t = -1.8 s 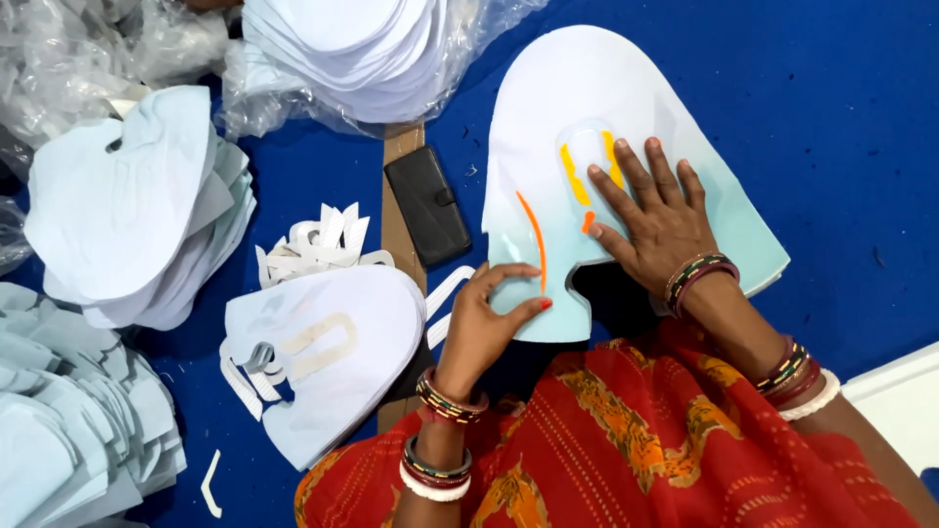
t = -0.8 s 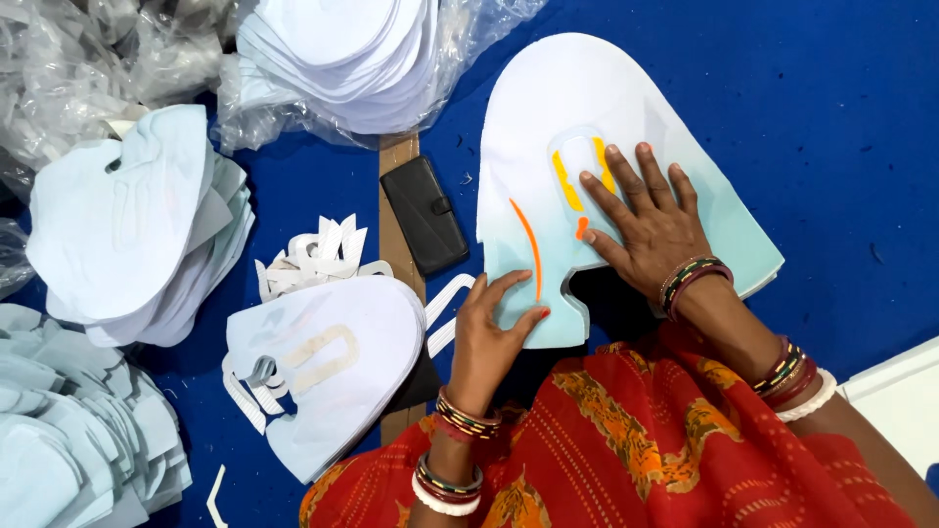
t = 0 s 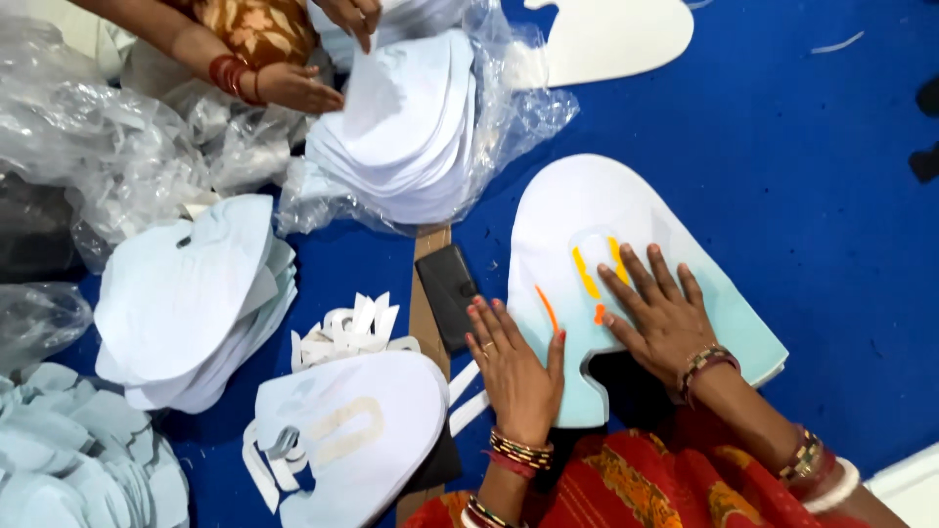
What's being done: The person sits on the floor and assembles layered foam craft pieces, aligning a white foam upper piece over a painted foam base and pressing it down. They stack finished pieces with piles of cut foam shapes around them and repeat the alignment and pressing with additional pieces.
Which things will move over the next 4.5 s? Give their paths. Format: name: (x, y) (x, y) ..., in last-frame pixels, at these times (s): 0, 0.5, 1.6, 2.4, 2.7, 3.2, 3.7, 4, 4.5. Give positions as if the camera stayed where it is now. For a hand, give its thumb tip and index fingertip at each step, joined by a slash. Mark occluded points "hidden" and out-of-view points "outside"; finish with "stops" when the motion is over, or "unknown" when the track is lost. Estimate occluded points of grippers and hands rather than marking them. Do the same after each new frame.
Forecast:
white and mint printed shoe upper: (616, 282) (619, 285) (615, 283) (610, 260) (610, 260) (610, 260) hidden hidden hidden
plain white foam piece: (913, 496) (913, 496) (913, 496) outside outside outside (619, 275) (597, 274) (593, 274)
white and mint printed shoe upper: (352, 433) (352, 433) (352, 433) (352, 433) (352, 433) (352, 433) (352, 433) (352, 433) (332, 432)
left hand: (566, 332)/(498, 302) (577, 339)/(520, 302) (599, 353)/(521, 300) unknown
right hand: (610, 322)/(605, 270) (519, 287)/(511, 241) (551, 321)/(550, 254) outside outside outside (670, 243)/(694, 202) (661, 256)/(683, 223) (553, 387)/(536, 357)

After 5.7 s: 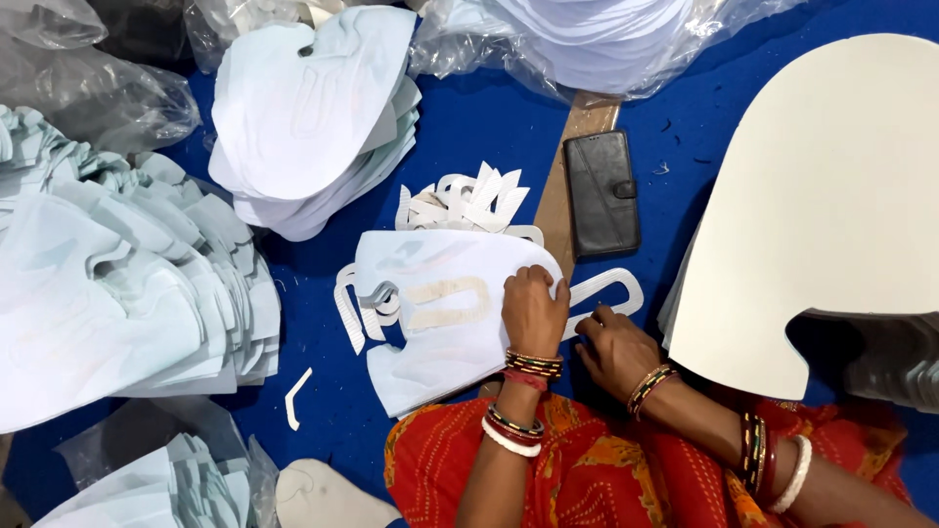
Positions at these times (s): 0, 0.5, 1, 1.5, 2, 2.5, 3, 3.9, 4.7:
white and mint printed shoe upper: (455, 308) (453, 310) (292, 338) (283, 460) hidden outside outside outside outside
left hand: (566, 281)/(547, 286) (513, 295)/(513, 296) (190, 357)/(201, 341) (124, 516)/(190, 481) (454, 225)/(533, 197) (711, 266)/(692, 213) (718, 269)/(684, 196) (720, 266)/(681, 193) (777, 311)/(837, 253)
right hand: (580, 348)/(580, 331) (566, 342)/(551, 299) (573, 356)/(552, 304) (522, 368)/(495, 251) outside/(882, 289) outside outside (921, 238)/(925, 202) (914, 239)/(936, 197)

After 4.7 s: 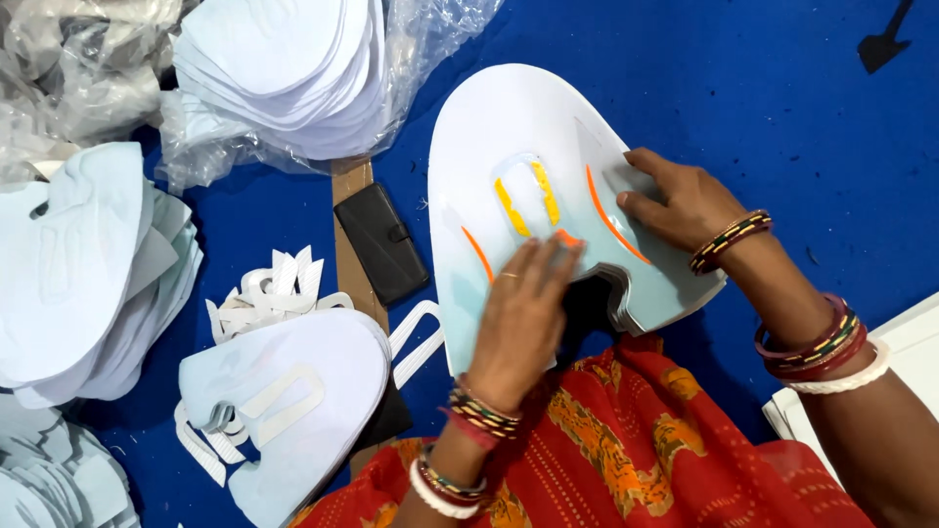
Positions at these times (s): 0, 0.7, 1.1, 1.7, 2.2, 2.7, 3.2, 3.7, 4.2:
white and mint printed shoe upper: (540, 208) (545, 214) (538, 215) (528, 216) (559, 222) (556, 216) (552, 219) (556, 217) (562, 221)
left hand: (546, 298)/(559, 238) (590, 317)/(625, 258) (644, 314)/(627, 256) (631, 325)/(626, 261) (484, 320)/(439, 292) (511, 316)/(455, 264) (509, 350)/(496, 333) (501, 352)/(485, 353) (550, 273)/(488, 223)
right hand: (622, 201)/(631, 160) (677, 276)/(665, 197) (667, 280)/(672, 249) (615, 291)/(647, 216) (539, 249)/(536, 186) (519, 270)/(519, 195) (514, 301)/(519, 194) (517, 301)/(517, 197) (544, 241)/(534, 185)

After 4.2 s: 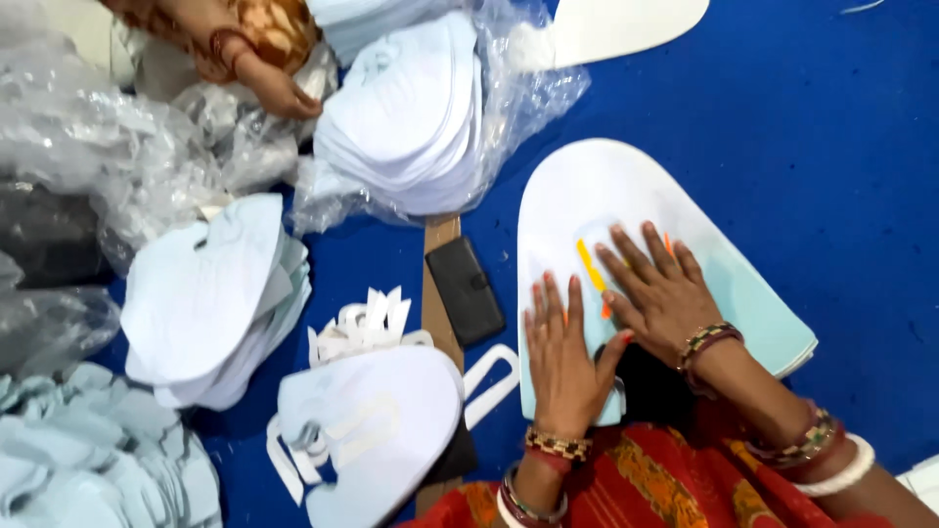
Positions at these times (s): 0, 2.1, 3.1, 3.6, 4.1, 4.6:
white and mint printed shoe upper: (631, 279) (569, 265) hidden hidden hidden hidden
plain white foam piece: hidden outside (623, 249) (626, 276) stops
right hand: (614, 295)/(606, 242) outside (707, 244)/(743, 198) (696, 265)/(724, 224) (509, 504)/(503, 484) (492, 439)/(491, 424)

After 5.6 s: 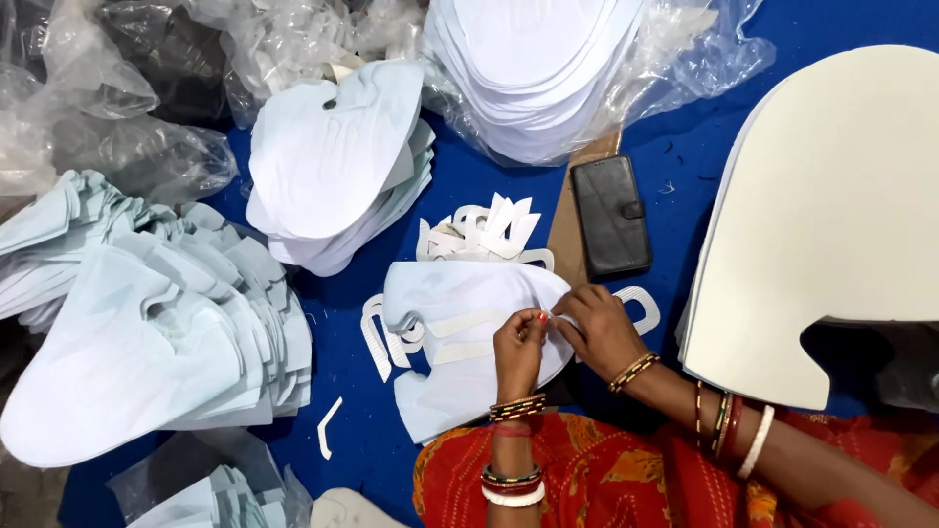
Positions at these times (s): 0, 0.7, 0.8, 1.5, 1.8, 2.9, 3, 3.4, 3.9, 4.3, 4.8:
white and mint printed shoe upper: (469, 337) (472, 338) (470, 340) (278, 393) (171, 386) (931, 231) (928, 222) (897, 201) (882, 205) (880, 210) (905, 209)
left hand: (543, 317)/(548, 317) (541, 329)/(545, 327) (527, 338)/(533, 334) (125, 440)/(144, 412) (61, 468)/(82, 449) (706, 272)/(692, 217) (715, 264)/(700, 207) (736, 263)/(697, 201) (734, 263)/(691, 203) (736, 267)/(697, 205) (755, 274)/(697, 202)
right hand: (558, 325)/(559, 311) (570, 307)/(573, 303) (571, 305)/(576, 302) (600, 304)/(606, 304) (577, 317)/(591, 286) outside outside outside (937, 240)/outside (930, 248)/outside (930, 253)/outside

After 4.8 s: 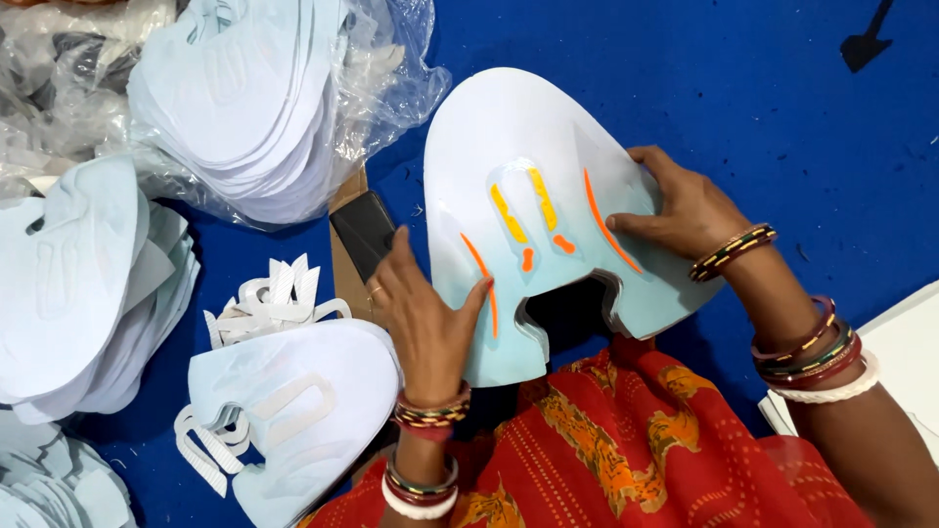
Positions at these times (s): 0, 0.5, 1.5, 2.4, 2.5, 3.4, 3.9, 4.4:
left hand: (490, 286)/(422, 236) (581, 318)/(611, 253) (645, 330)/(641, 267) (466, 326)/(432, 290) (467, 322)/(435, 284) (494, 346)/(482, 317) (498, 345)/(483, 321) (481, 336)/(462, 297)
right hand: (608, 226)/(631, 153) (672, 274)/(661, 246) (668, 262)/(679, 223) (546, 258)/(530, 205) (545, 257)/(529, 204) (546, 256)/(531, 203) stops

